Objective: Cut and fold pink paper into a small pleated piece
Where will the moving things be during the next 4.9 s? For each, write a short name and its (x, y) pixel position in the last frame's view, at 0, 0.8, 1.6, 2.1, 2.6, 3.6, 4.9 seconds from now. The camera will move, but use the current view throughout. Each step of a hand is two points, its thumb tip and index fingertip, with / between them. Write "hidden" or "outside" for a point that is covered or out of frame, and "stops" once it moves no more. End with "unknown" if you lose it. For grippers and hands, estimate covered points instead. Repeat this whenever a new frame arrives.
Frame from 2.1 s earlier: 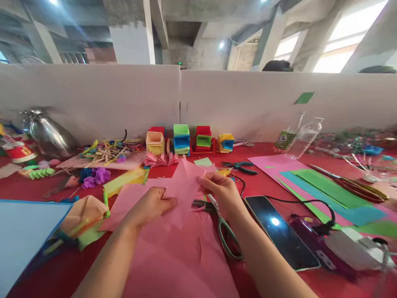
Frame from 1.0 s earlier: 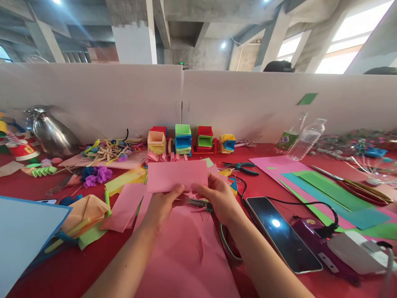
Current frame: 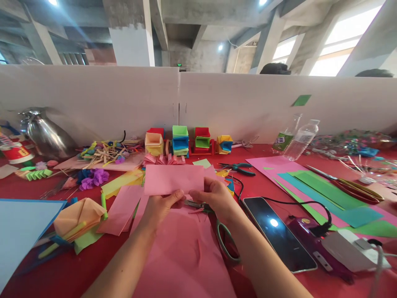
small folded pink paper: (174, 180) (176, 178) (185, 178) (185, 187) (183, 189) (173, 238) (177, 260)
left hand: (185, 189)/(182, 190) (180, 189)/(180, 193) (170, 183)/(171, 183) (173, 183)/(171, 196) (171, 184)/(168, 197) outside/(175, 254) outside/(177, 286)
right hand: (189, 191)/(191, 186) (188, 190)/(186, 189) (197, 190)/(195, 188) (204, 175)/(206, 189) (203, 177)/(207, 187) (198, 228)/(194, 217) outside/(200, 288)

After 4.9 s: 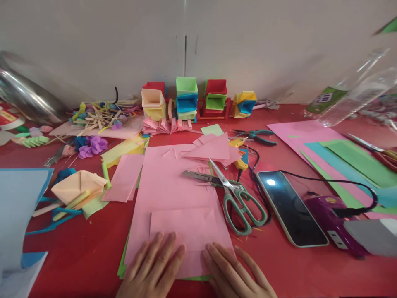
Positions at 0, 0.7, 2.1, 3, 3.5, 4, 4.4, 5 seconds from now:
small folded pink paper: (183, 229) (186, 230) (188, 180) (188, 203) (195, 217) (195, 219) (196, 214) (194, 181)
left hand: (164, 270)/(183, 249) (172, 295)/(173, 249) (185, 178)/(194, 182) (176, 172)/(176, 175) outside/(190, 236) (176, 252)/(183, 248) (174, 235)/(173, 231) (173, 188)/(198, 206)
right hand: (220, 275)/(205, 257) (224, 267)/(213, 250) (208, 194)/(206, 168) (219, 210)/(198, 192) (207, 242)/(189, 236) (209, 246)/(198, 249) (202, 228)/(201, 231) (212, 190)/(209, 171)

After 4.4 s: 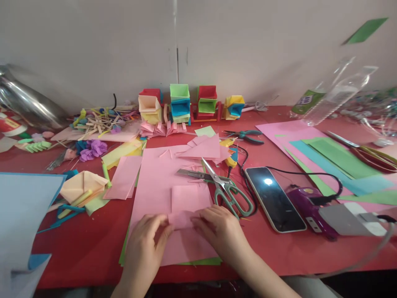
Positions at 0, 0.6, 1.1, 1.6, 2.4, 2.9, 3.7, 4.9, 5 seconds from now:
small folded pink paper: (189, 207) (185, 175) (182, 167) (185, 167) (182, 166) (182, 166) (192, 167) stops
left hand: (170, 226)/(169, 222) (166, 180)/(189, 197) (175, 165)/(190, 163) (189, 179)/(201, 175) (187, 176)/(195, 164) (187, 175)/(195, 164) (187, 176)/(191, 179) (188, 180)/(191, 182) (188, 180)/(191, 179)
right hand: (195, 218)/(195, 222) (201, 182)/(199, 166) (188, 187)/(187, 187) (192, 178)/(201, 186) (193, 177)/(205, 186) (194, 174)/(203, 184) (200, 168)/(204, 174) (194, 179)/(194, 174) (193, 180)/(192, 174)

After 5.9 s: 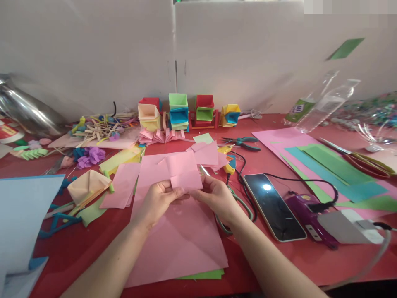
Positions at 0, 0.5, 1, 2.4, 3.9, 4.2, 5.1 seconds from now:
small folded pink paper: (185, 173) (185, 173) (190, 183) (180, 196) (186, 203) (193, 212) (192, 215)
left hand: (187, 187)/(188, 184) (187, 187)/(188, 183) (186, 187)/(192, 190) (188, 190)/(198, 184) unknown
right hand: (190, 191)/(191, 184) (192, 186)/(197, 193) (195, 184)/(196, 184) (191, 190)/(186, 183) (197, 193)/(193, 188) (203, 201)/(198, 198) (200, 201)/(200, 201)

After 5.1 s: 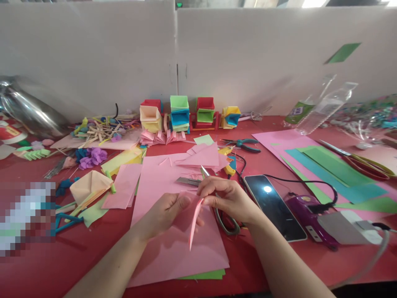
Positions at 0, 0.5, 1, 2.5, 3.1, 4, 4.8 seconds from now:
small folded pink paper: (193, 215) (188, 209) (190, 207) (193, 197) (190, 208) (190, 208) (186, 198)
left hand: (190, 195)/(200, 210) (182, 189)/(199, 207) (193, 201)/(200, 204) (192, 195)/(197, 210) (185, 195)/(186, 203) (184, 190)/(181, 199) (179, 183)/(185, 184)
right hand: (201, 201)/(201, 202) (198, 194)/(201, 198) (196, 192)/(199, 192) (199, 185)/(201, 190) (193, 194)/(198, 199) (187, 200)/(194, 208) (192, 189)/(196, 201)

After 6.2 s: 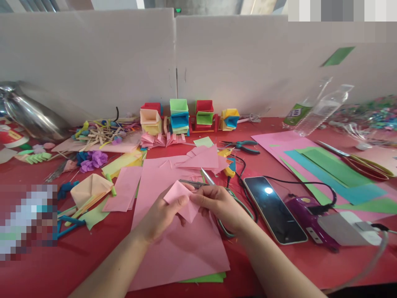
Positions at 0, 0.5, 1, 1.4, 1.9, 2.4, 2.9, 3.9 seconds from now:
small folded pink paper: (182, 201) (192, 190) (189, 204) (187, 210) (184, 195) (184, 189) (188, 194) (187, 194)
left hand: (188, 194)/(193, 196) (194, 200)/(195, 209) (192, 201)/(189, 189) (184, 192)/(180, 202) (187, 192)/(188, 192) (184, 195)/(178, 181) (180, 188)/(181, 193) (188, 195)/(194, 186)
right hand: (190, 194)/(198, 207) (199, 185)/(202, 195) (194, 196)/(197, 203) (190, 202)/(194, 211) (196, 189)/(195, 192) (198, 191)/(196, 191) (199, 191)/(194, 184) (200, 189)/(197, 193)

